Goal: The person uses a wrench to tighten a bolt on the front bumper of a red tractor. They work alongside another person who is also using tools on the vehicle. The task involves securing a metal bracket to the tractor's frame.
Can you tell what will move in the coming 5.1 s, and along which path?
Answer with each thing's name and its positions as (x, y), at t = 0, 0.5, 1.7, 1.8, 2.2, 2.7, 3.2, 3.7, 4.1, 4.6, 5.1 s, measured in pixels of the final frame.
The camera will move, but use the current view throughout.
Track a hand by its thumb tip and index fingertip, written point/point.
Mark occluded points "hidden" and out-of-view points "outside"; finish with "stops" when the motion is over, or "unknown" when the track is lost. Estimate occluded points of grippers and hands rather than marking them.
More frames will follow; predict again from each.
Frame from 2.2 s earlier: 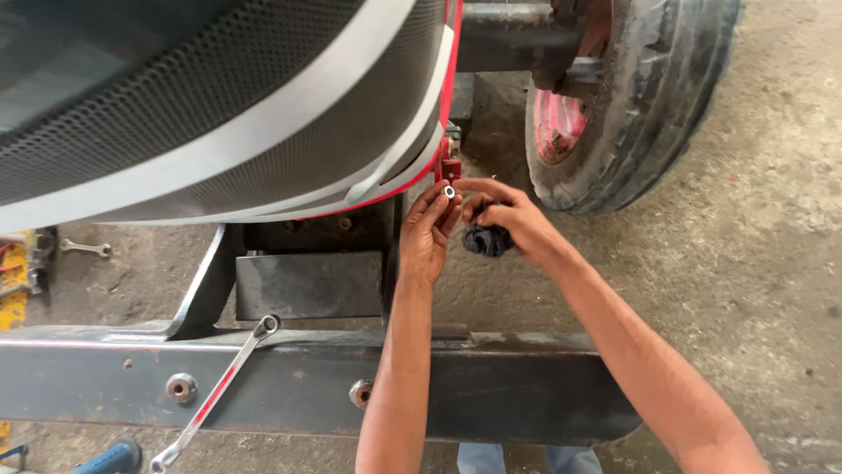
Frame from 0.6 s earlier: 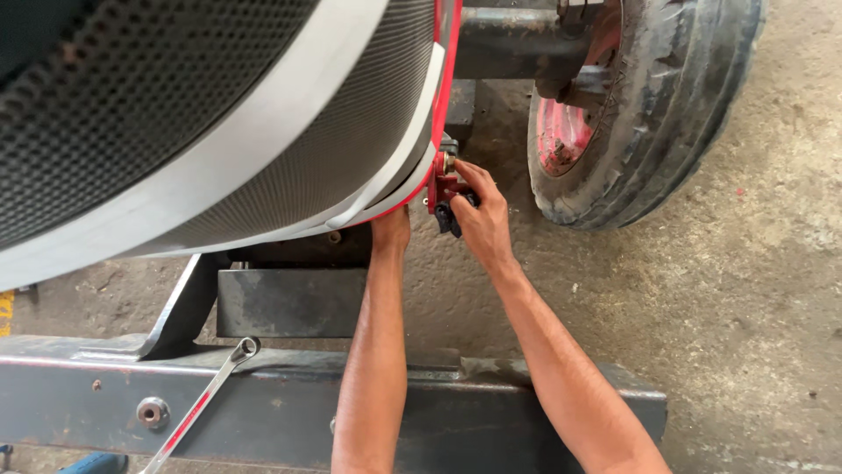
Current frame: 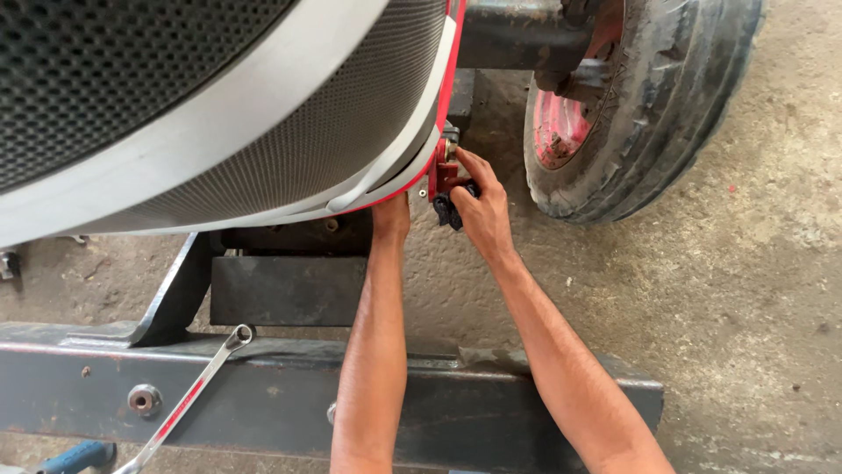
dark cloth rag: (449, 209) (448, 208) (435, 217) (431, 221) (525, 217) hidden hidden hidden hidden hidden (667, 117)
small hex nut: hidden hidden hidden hidden hidden hidden hidden hidden hidden (453, 160) (602, 143)
small metal washer: (422, 192) (422, 192) (422, 192) (422, 192) (422, 192) (422, 192) (422, 192) (432, 177) (442, 163) (456, 140) (640, 109)
brass-colored hex bolt: (450, 150) (451, 149) (443, 146) (427, 137) stops
left hand: (402, 175)/(394, 156) (405, 169)/(398, 152) (388, 179)/(397, 192) (384, 183)/(384, 183) (437, 263)/(426, 283) (494, 198)/(495, 201) (438, 199)/(435, 199) (443, 210)/(448, 218) (457, 220)/(453, 223) (447, 151)/(453, 153) (597, 149)/(599, 144)
right hand: (460, 191)/(457, 147) (460, 192)/(457, 148) (446, 202)/(454, 154) (442, 205)/(454, 158) (529, 200)/(516, 182) (651, 58)/(638, 50) (631, 92)/(618, 87) (653, 94)/(636, 92) (628, 98)/(613, 96) (619, 112)/(596, 96) (647, 118)/(625, 105)

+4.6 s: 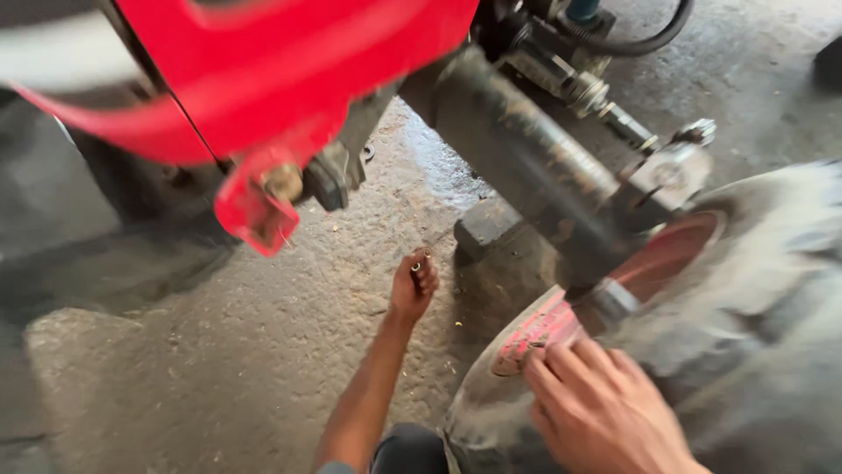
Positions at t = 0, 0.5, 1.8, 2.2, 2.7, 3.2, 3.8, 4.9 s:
dark cloth rag: hidden outside (222, 280) (224, 277) (178, 257) (232, 283) (250, 284) (261, 263)
small hex nut: (416, 269) (475, 421) hidden hidden hidden hidden hidden hidden
small metal washer: (429, 255) (485, 428) hidden hidden hidden hidden hidden hidden
brass-colored hex bolt: (282, 182) (282, 182) (265, 233) (280, 236) (274, 214) (293, 243) (310, 234) (319, 208)
left hand: (418, 256)/(422, 262) (463, 422)/(473, 418) (277, 222)/(277, 198) (294, 243)/(304, 239) (302, 178)/(320, 179) (281, 186)/(308, 179) (307, 200)/(325, 200) (311, 186)/(333, 167)
right hand: (540, 407)/(530, 363) (496, 470)/(492, 420) (241, 258)/(285, 238) (241, 261)/(296, 240) (214, 238)/(274, 214) (248, 254)/(289, 237) (268, 260)/(324, 237) (283, 235)/(334, 213)

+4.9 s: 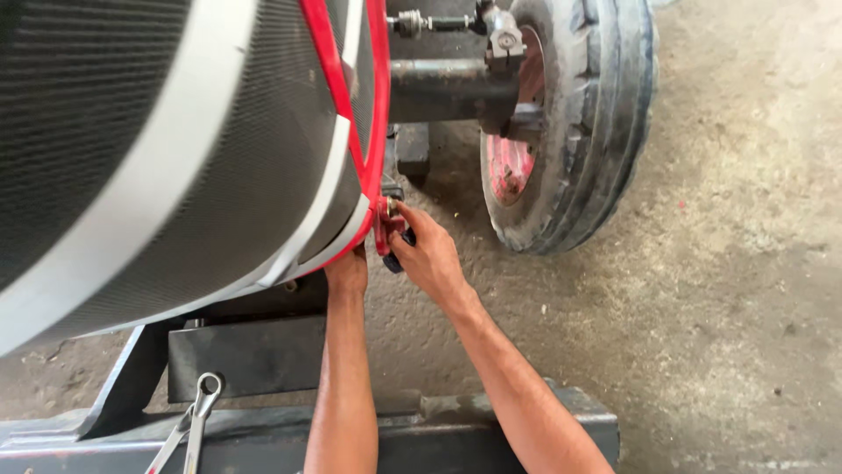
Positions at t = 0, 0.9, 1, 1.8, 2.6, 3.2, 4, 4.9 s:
dark cloth rag: (396, 255) (396, 255) (396, 255) (394, 256) (394, 260) (393, 262) (392, 257) outside
brass-colored hex bolt: (391, 207) (393, 208) (393, 207) (390, 203) (394, 204) (396, 202) (389, 201) (409, 204)
left hand: (343, 223)/(335, 206) (342, 222)/(334, 209) (343, 222)/(334, 209) (348, 222)/(344, 206) (352, 221)/(347, 208) (362, 219)/(358, 207) (352, 217)/(354, 198) outside
right hand: (393, 232)/(399, 202) (394, 236)/(397, 203) (394, 236)/(397, 203) (393, 236)/(396, 203) (390, 241)/(398, 203) (393, 241)/(402, 200) (394, 235)/(399, 201) outside

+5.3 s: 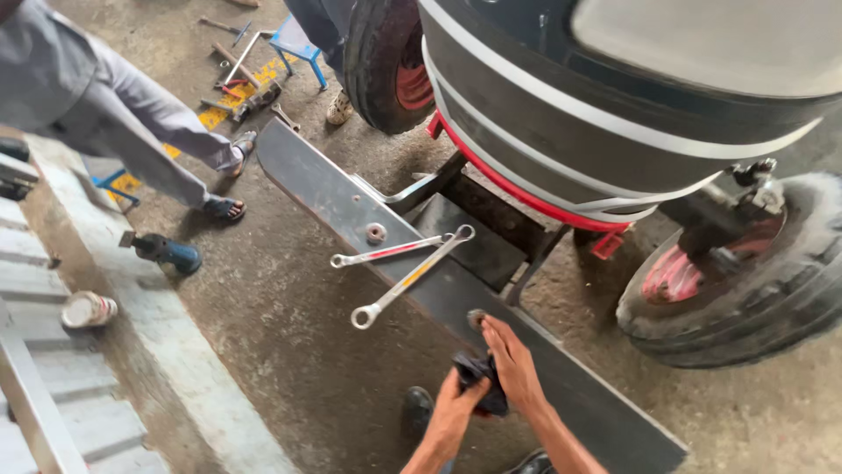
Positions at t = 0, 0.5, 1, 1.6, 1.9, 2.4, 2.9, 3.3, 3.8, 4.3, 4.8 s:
dark cloth rag: (482, 382) (347, 227) (386, 201) (369, 184) stops
ring wrench with red stripe: (392, 250) (392, 250) (392, 250) (384, 231) (403, 250) (510, 286) (540, 258) (528, 256) (529, 252) (547, 244) (553, 239)
ring wrench with yellow stripe: (413, 276) (421, 272) (435, 268) (437, 260) (439, 270) (584, 320) (579, 304) (599, 292) (607, 256) (594, 246) (606, 258)
brass-colored hex bolt: (607, 217) (607, 217) (607, 217) (607, 217) (607, 217) (607, 217) (607, 217) (607, 217) (610, 210) (600, 212) (623, 196)
left hand: (482, 379)/(483, 375) (330, 208)/(340, 188) (386, 186)/(379, 158) (433, 213)/(445, 198) (446, 208)/(459, 195) (538, 237)/(545, 231) (562, 211)/(561, 203) (562, 205)/(558, 196) (569, 207)/(570, 203) (596, 201)/(595, 189) (609, 201)/(606, 187)
right hand: (488, 335)/(489, 319) (453, 230)/(477, 225) (476, 218)/(479, 219) (480, 211)/(472, 216) (493, 219)/(483, 215) (589, 283)/(579, 278) (592, 282)/(588, 278) (623, 272)/(608, 268) (612, 249)/(609, 259) (591, 246)/(598, 248) (629, 210)/(615, 216)

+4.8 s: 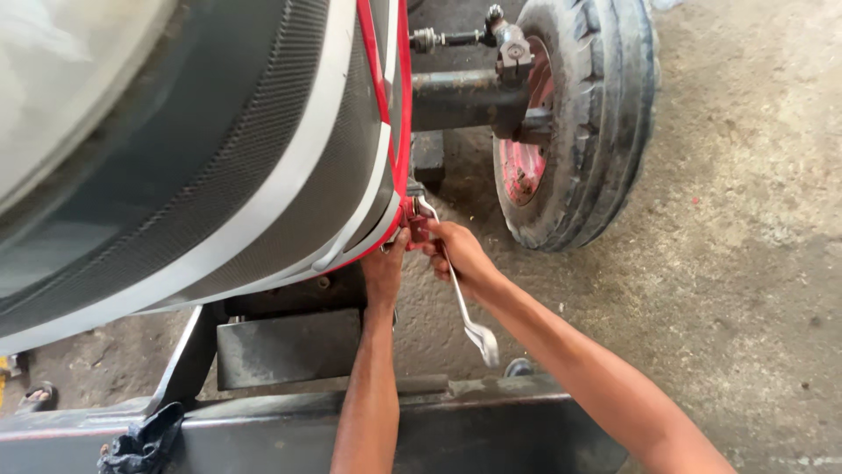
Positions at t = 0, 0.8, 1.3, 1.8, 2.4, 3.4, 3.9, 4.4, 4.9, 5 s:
ring wrench with yellow stripe: (455, 280) (440, 220) (453, 286) (436, 210) (445, 285) (458, 288) (437, 207) (458, 280) (438, 212) (435, 203)
left hand: (406, 232)/(392, 215) (385, 233)/(384, 227) (390, 230)/(381, 216) (389, 222)/(376, 210) (389, 223)/(380, 209) (386, 223)/(379, 212) (384, 223)/(374, 213) (382, 221)/(374, 207) (378, 221)/(376, 212) (378, 221)/(377, 213)
right hand: (432, 226)/(425, 244) (442, 229)/(443, 210) (443, 233)/(443, 241) (433, 217)/(436, 208) (428, 234)/(426, 242) (440, 229)/(436, 234) (433, 211)/(435, 203) (434, 233)/(436, 236) (436, 216)/(440, 207) (433, 208)/(436, 201)

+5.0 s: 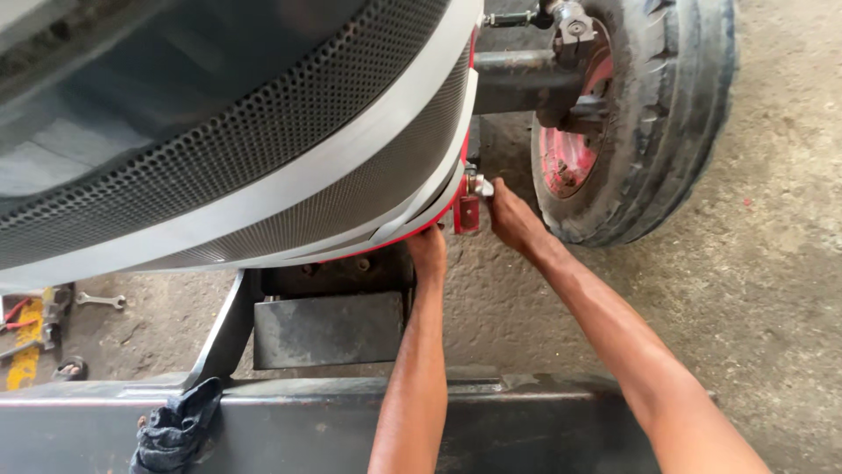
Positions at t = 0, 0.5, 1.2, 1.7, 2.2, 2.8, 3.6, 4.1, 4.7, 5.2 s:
ring wrench with yellow stripe: (492, 195) (489, 192) (496, 282) (485, 211) (492, 189) (505, 278) (491, 202) (521, 260) (493, 197) (505, 262)
left hand: (430, 213)/(428, 205) (428, 213)/(427, 209) (428, 214)/(424, 203) (466, 207)/(453, 188) (462, 203)/(449, 184) (460, 206)/(447, 186) (468, 213)/(452, 193) (469, 202)/(456, 184) (468, 209)/(453, 190) (462, 207)/(450, 188)
right hand: (490, 200)/(493, 193) (492, 195)/(491, 183) (487, 231)/(486, 237) (490, 214)/(485, 207) (485, 200)/(490, 190) (482, 230)/(482, 234) (491, 207)/(489, 197) (516, 226)/(511, 226) (494, 202)/(495, 186) (503, 225)/(505, 236)

